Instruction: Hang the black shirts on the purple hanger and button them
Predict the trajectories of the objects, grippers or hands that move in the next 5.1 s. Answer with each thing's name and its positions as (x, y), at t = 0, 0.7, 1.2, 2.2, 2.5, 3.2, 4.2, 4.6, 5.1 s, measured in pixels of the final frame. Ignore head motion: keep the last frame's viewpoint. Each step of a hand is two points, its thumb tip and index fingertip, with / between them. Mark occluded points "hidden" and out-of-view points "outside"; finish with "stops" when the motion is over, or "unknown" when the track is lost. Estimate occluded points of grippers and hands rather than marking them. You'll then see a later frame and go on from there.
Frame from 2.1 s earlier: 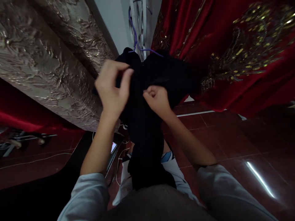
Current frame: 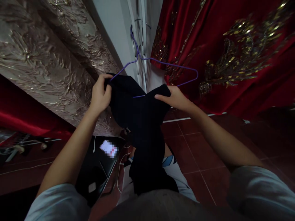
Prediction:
black shirt: (145, 126) (148, 107) (147, 111) (143, 141) (145, 132) (147, 108) (148, 117) stops
purple wire hanger: (142, 68) (139, 60) (139, 63) (136, 110) (139, 94) (152, 48) (146, 67) stops
left hand: (113, 86)/(113, 78) (116, 70)/(111, 73) (126, 74)/(123, 64) (147, 105)/(144, 91) (123, 101)/(122, 84) (142, 110)/(144, 96) (146, 126)/(140, 120) (147, 131)/(150, 128) (146, 127)/(146, 121)
right hand: (156, 96)/(158, 96) (188, 59)/(181, 68) (185, 68)/(173, 70) (146, 109)/(140, 91) (163, 106)/(165, 89) (170, 81)/(180, 56) (152, 125)/(152, 132) (149, 128)/(152, 131) (147, 95)/(146, 104)

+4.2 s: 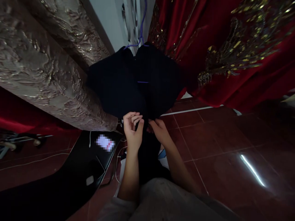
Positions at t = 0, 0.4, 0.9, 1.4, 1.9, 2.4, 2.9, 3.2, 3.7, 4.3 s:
black shirt: (144, 110) (143, 111) (144, 111) (144, 110) (145, 118) (144, 129) (145, 129) (145, 129) (140, 121) (142, 118)
purple wire hanger: (141, 48) (141, 48) (141, 48) (141, 48) (141, 48) (141, 48) (141, 48) (141, 48) (141, 48) (151, 49)
left hand: (142, 120)/(136, 114) (143, 125)/(146, 122) (142, 121)/(142, 115) (142, 71)/(142, 64) unknown
right hand: (148, 119)/(149, 127) (145, 122)/(148, 125) (142, 86)/(141, 97) (147, 55)/(148, 70) (132, 94)/(137, 100) (139, 105)/(145, 94) (145, 103)/(146, 103) (136, 88)/(131, 79) (161, 78)/(166, 86) (160, 78)/(169, 87)

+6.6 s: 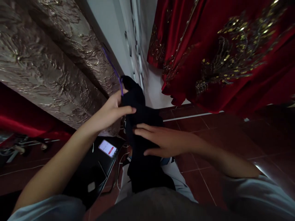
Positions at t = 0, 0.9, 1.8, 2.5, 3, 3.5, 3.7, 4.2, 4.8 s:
black shirt: (145, 138) (141, 119) (144, 122) (143, 118) (143, 118) (142, 117) (140, 117) (140, 118) (143, 124)
purple wire hanger: (121, 85) (112, 72) (130, 64) stops
left hand: (139, 109)/(132, 102) (104, 86)/(93, 77) (138, 121)/(132, 119) (144, 128)/(137, 123) (143, 128)/(142, 125) (139, 109)/(137, 104) (134, 92)/(133, 88) (131, 85)/(129, 83) (120, 104)/(121, 106)
right hand: (144, 154)/(132, 139) (172, 56)/(169, 65) (184, 106)/(188, 104) (147, 125)/(147, 132) (143, 123)/(144, 130) (137, 79)/(139, 90) (137, 81)/(140, 92) (138, 91)/(142, 99) (142, 119)/(145, 125)

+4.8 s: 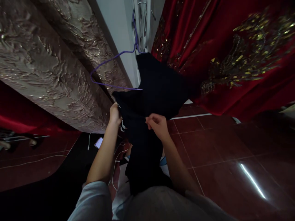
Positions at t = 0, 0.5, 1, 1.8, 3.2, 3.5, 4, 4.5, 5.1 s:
black shirt: (145, 123) (147, 144) (143, 132) (143, 125) (146, 117) (151, 109) (145, 142) (145, 113) (145, 118)
purple wire hanger: (135, 59) (135, 59) (135, 59) (141, 59) (142, 53) (129, 54) (128, 106) (167, 49) (151, 53)
left hand: (121, 100)/(122, 102) (150, 106)/(153, 102) (124, 121)/(124, 118) (101, 82)/(103, 86) (118, 69)/(118, 67) (125, 68)/(121, 70) (143, 98)/(139, 96) unknown
right hand: (146, 117)/(149, 124) (143, 112)/(141, 109) (143, 87)/(139, 81) (162, 84)/(168, 89) unknown

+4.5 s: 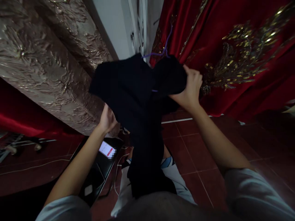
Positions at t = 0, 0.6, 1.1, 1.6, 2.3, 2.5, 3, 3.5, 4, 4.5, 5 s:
black shirt: (145, 117) (145, 121) (146, 120) (148, 120) (149, 121) (148, 121) (147, 125) (149, 143) (148, 149) (145, 132) (145, 129)
purple wire hanger: (163, 58) (149, 62) (147, 64) stops
right hand: (165, 91)/(181, 67) (156, 102)/(165, 80) (149, 128)/(149, 135) (151, 128)/(152, 135) (151, 74)/(152, 88) (150, 76)/(153, 90) (142, 110)/(147, 114) (156, 119)/(159, 119) (150, 119)/(151, 120) (149, 86)/(148, 88) (163, 90)/(169, 95)

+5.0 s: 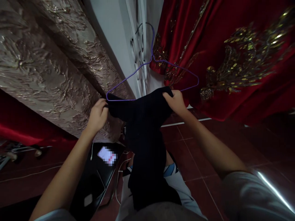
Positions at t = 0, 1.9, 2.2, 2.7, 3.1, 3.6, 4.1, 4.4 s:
black shirt: (147, 135) (153, 124) (155, 117) (146, 154) (146, 134) (147, 123) (150, 126) (149, 127)
purple wire hanger: (153, 71) (150, 62) (160, 40) (128, 114) (125, 90) (140, 65) (140, 69) (140, 69)
left hand: (108, 108)/(111, 109) (123, 78)/(122, 79) (129, 73)/(126, 66) (127, 133)/(133, 127) (111, 100)/(112, 96) (141, 116)/(144, 109) (147, 131)/(138, 126) (145, 133)/(138, 130)

